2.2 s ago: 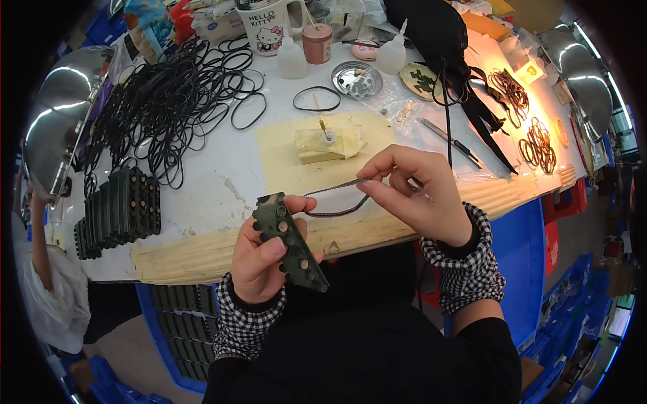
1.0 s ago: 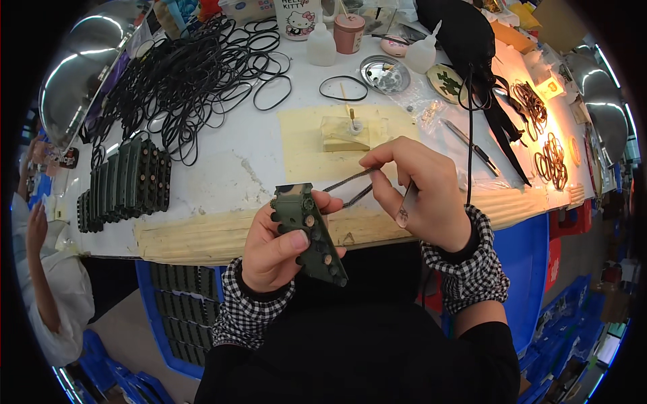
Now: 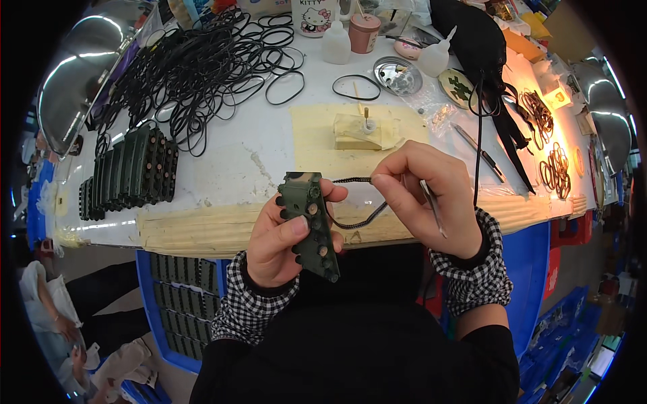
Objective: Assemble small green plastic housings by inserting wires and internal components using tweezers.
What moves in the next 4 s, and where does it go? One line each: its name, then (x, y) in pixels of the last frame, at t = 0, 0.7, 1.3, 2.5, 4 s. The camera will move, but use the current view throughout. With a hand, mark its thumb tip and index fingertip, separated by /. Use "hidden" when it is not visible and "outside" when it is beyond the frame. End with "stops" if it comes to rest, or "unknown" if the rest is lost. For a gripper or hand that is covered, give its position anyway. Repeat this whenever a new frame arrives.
green camouflage tank housing: (310, 225) (334, 206) (332, 207) (322, 198) (320, 193)
black rubber track loop: (356, 203) (344, 211) (335, 201) (328, 188) (344, 183)
metal tweezers: (432, 204) (425, 192) (388, 201) (390, 227) (397, 235)
left hand: (298, 221)/(327, 183) (336, 208)/(345, 178) (333, 202)/(340, 177) (316, 193)/(325, 171) (336, 196)/(331, 169)
right hand: (382, 184)/(385, 179) (364, 179)/(368, 175) (355, 183)/(361, 182) (349, 193)/(340, 171) (350, 199)/(358, 207)

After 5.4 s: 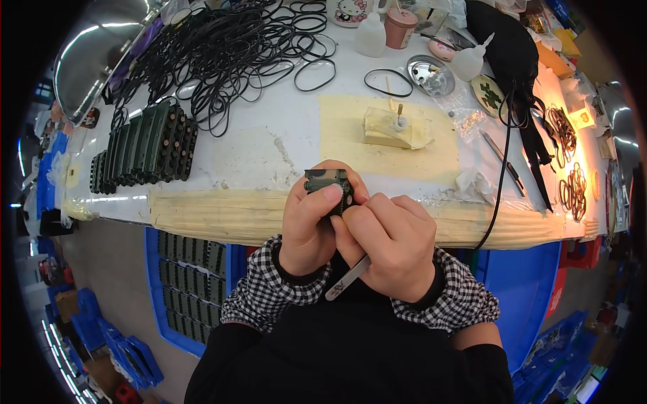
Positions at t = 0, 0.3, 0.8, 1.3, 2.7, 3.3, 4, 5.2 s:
black rubber track loop: (342, 192) (341, 191) (328, 208) (337, 209) (320, 218) (321, 217) (323, 216) (342, 193)
metal tweezers: (351, 276) (347, 279) (376, 274) (383, 268) hidden hidden hidden (392, 256)
left hand: (331, 188)/(351, 183) (329, 187)/(351, 187) (307, 163)/(340, 181) (306, 166)/(341, 170) (288, 166)/(312, 172) (290, 166)/(315, 172) (294, 162)/(317, 171) (318, 184)/(337, 175)
right hand: (338, 220)/(354, 223) (334, 224)/(350, 225) (346, 216)/(363, 207) (361, 206)/(361, 186) (575, 169)/(582, 164) (553, 122)/(562, 114) (577, 176)/(584, 183) (358, 205)/(366, 193)

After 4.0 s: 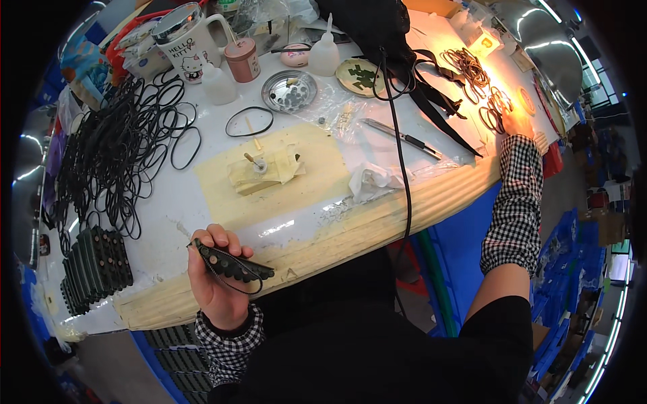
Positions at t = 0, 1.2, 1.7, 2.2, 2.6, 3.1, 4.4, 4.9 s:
green camouflage tank housing: (233, 265) (225, 262) (223, 257) (222, 263) (222, 267) (221, 267) (216, 268) (218, 272)
black rubber track loop: (233, 281) (232, 260) (232, 255) (234, 260) (229, 274) stops
metal tweezers: hidden (295, 299) (277, 320) (278, 321) (284, 327) (288, 308) (289, 313) (289, 319)
left hand: (189, 246)/(210, 245) (211, 260)/(224, 243) (217, 256)/(228, 235) (218, 266)/(235, 248) (210, 270)/(226, 254) (204, 268)/(221, 252) (216, 272)/(214, 256) (214, 275)/(219, 259)
right hand: (501, 103)/(512, 106) (250, 263)/(247, 254) (246, 281)/(250, 275) (252, 284)/(253, 279) (248, 292)/(251, 285) (251, 266)/(243, 254) (252, 282)/(256, 269) (256, 296)/(255, 290)

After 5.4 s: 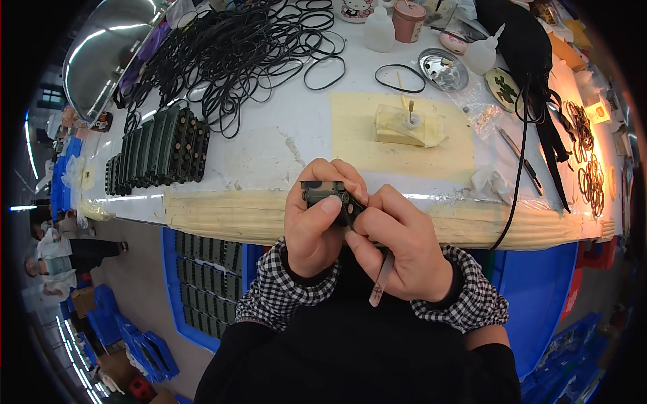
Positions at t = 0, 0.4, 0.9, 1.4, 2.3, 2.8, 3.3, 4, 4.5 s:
black rubber track loop: (347, 210) (342, 211) (341, 213) (338, 214) (334, 213) (331, 207) (324, 199) (336, 211) (340, 212)
metal tweezers: (382, 278) (372, 279) (388, 266) (392, 276) (383, 278) (390, 266) (387, 273) (388, 268) (384, 277)
left hand: (331, 202)/(342, 191) (327, 196)/(338, 190) (325, 187)/(336, 182) (314, 195)/(334, 187) (314, 203)/(327, 190) (301, 180)/(315, 178) (298, 169)/(312, 174) (313, 180)/(325, 180) (325, 191)/(340, 181)
right hand: (354, 241)/(362, 235) (351, 239)/(355, 230) (367, 210)/(372, 196) (366, 217)/(369, 198) (363, 221)/(363, 205) (367, 215)/(372, 200) (371, 221)/(363, 203) (358, 205)/(354, 189) (367, 210)/(352, 188)

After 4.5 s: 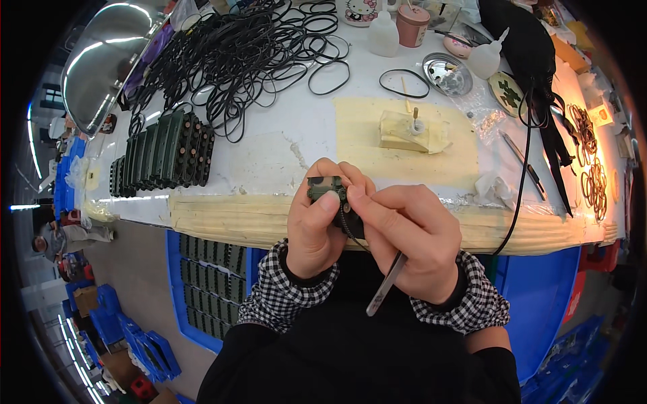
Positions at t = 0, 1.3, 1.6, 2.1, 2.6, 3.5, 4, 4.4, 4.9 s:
green camouflage tank housing: (337, 203) (336, 191) (339, 188) (344, 185) (346, 186) (334, 184) stops
black rubber track loop: (345, 218) (335, 198) (345, 190) (353, 185) (355, 188) (346, 181) (342, 186) (341, 181) (339, 179)
metal tweezers: (387, 283) (408, 282) (424, 268) (415, 258) (407, 280) (421, 244) (420, 256) (410, 259) (425, 247)
left hand: (330, 197)/(345, 188) (303, 162)/(324, 160) (315, 155)/(332, 156) (316, 149)/(341, 151) (316, 147)/(340, 147) (300, 157)/(332, 155) (298, 151)/(324, 147) (293, 155)/(323, 148) (290, 141)/(326, 136)
right hand: (371, 216)/(357, 194) (376, 244)/(361, 226) (380, 233)/(373, 217) (385, 230)/(386, 219) (387, 234)/(389, 226) (379, 226)/(386, 216) (369, 230)/(386, 212) (367, 223)/(384, 206) (358, 228)/(378, 199)

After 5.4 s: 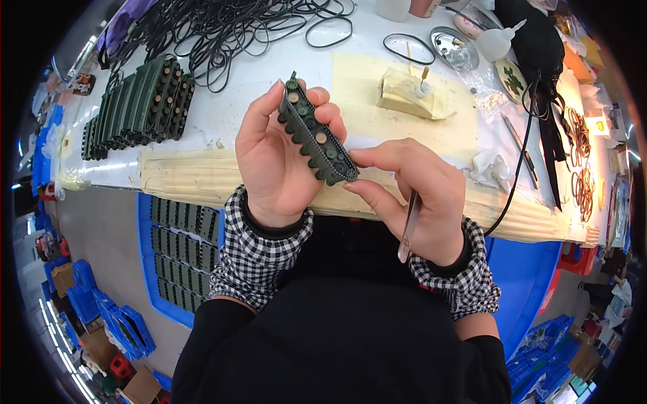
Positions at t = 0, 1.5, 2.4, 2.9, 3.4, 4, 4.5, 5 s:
green camouflage tank housing: (314, 131) (327, 155) (361, 158) stops
black rubber track loop: (321, 131) (357, 150) (360, 160) (359, 162) (360, 156) stops
metal tweezers: (409, 224) (433, 198) (438, 111) (447, 113) (459, 166) (448, 156) (445, 158) (443, 159)
left hand: (268, 84)/(293, 84) (355, 162)/(339, 147) (338, 115)/(346, 129) (329, 114)/(347, 127) (325, 117)/(347, 126) stops
right hand: (355, 191)/(365, 159) (366, 160)/(373, 153) (424, 79)/(430, 71) (430, 78)/(437, 78) (429, 154)/(418, 135) (400, 155)/(402, 133) unknown

